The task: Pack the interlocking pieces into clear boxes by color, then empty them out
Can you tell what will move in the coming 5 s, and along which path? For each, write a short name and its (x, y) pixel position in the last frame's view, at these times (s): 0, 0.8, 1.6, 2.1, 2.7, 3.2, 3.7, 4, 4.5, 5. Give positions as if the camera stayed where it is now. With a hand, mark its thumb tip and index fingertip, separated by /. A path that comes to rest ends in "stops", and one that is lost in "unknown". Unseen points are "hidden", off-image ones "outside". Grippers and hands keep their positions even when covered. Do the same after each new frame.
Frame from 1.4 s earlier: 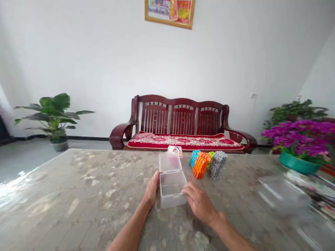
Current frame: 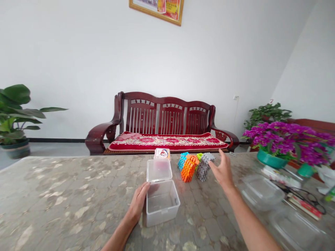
stack of gray interlocking pieces: (208, 159) (207, 157) (164, 191) (156, 201) stops
stack of gray interlocking pieces: hidden hidden (203, 165) (203, 165) (203, 165) (206, 161) (206, 160) (204, 160) (169, 191) (170, 196)
right hand: (210, 161)/(218, 150) (207, 160)/(210, 151) (168, 200)/(160, 180) (161, 205)/(149, 192) (179, 179)/(175, 178) (200, 161)/(208, 153) (204, 162)/(208, 156) (201, 164)/(201, 152) (174, 200)/(162, 183) (174, 205)/(163, 188)

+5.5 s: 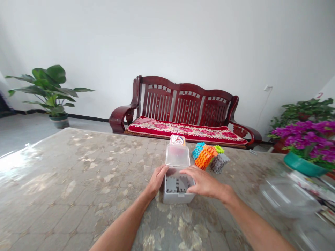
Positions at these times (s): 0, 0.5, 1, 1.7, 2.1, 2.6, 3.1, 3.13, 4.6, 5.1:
gray interlocking piece: (224, 159) (224, 159) (223, 156) (196, 173) (185, 187) (185, 187) (185, 187) (185, 187) hidden hidden
gray lattice interlocking pieces: hidden hidden hidden (222, 160) (222, 160) (222, 160) (222, 159) (222, 159) (182, 181) (179, 177)
right hand: (189, 191)/(179, 175) (195, 174)/(190, 175) (221, 157)/(227, 153) (199, 180)/(194, 166) (193, 184)/(185, 174) (231, 158)/(234, 153) (219, 159)/(225, 153) (219, 159)/(226, 153) (188, 189)/(179, 174) (185, 185)/(176, 169)

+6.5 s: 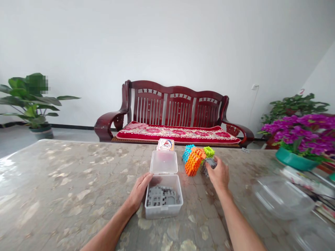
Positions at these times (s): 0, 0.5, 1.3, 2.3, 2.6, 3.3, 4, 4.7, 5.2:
gray interlocking piece: (211, 163) (218, 152) (166, 190) (166, 190) (166, 190) (166, 190) hidden hidden hidden
gray interlocking piece: hidden (210, 165) hidden (210, 164) (211, 162) (183, 169) (160, 189) stops
right hand: (208, 163)/(214, 157) (215, 155)/(226, 145) (189, 171)/(186, 163) (209, 166)/(214, 160) (212, 165)/(217, 157) (187, 177)/(187, 158) (192, 165)/(191, 156) (208, 166)/(213, 160) (211, 165)/(216, 158)

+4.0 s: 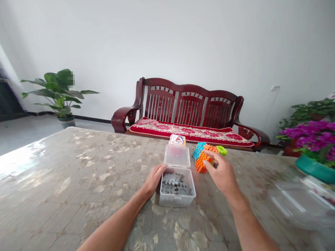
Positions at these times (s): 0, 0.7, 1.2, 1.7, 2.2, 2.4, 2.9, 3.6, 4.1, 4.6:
gray interlocking piece: hidden (220, 164) (222, 162) (197, 167) (186, 181) (182, 182) (184, 182) (184, 182) (184, 182) hidden
gray lattice interlocking piece: hidden hidden hidden hidden (220, 165) (220, 165) (220, 165) (220, 164) (211, 152) (172, 183)
right hand: (205, 161)/(204, 152) (220, 165)/(224, 160) (223, 164)/(227, 158) (200, 175)/(198, 158) (190, 184)/(181, 178) (186, 186)/(176, 187) (226, 159)/(225, 154) (220, 166)/(225, 160) (211, 159)/(212, 146) (182, 190)/(174, 173)

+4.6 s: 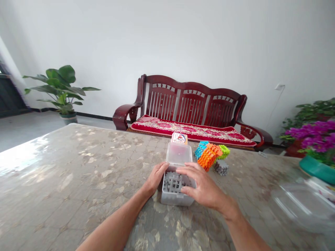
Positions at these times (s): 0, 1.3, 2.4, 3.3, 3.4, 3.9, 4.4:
gray interlocking pieces: (222, 165) (222, 165) (225, 148) (188, 175) (186, 176) stops
right hand: (185, 189)/(177, 172) (228, 162)/(233, 158) (226, 155)/(231, 144) (196, 183)/(191, 165) (197, 181)/(191, 165) (193, 177)/(186, 174) (226, 164)/(230, 159)

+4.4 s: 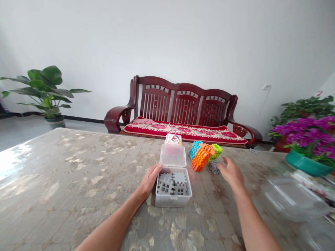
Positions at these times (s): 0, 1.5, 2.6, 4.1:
gray lattice interlocking pieces: (214, 167) (174, 172) (180, 172) (179, 180)
right hand: (219, 163)/(222, 157) (179, 178)/(179, 159) (187, 176)/(183, 165) (213, 168)/(219, 165)

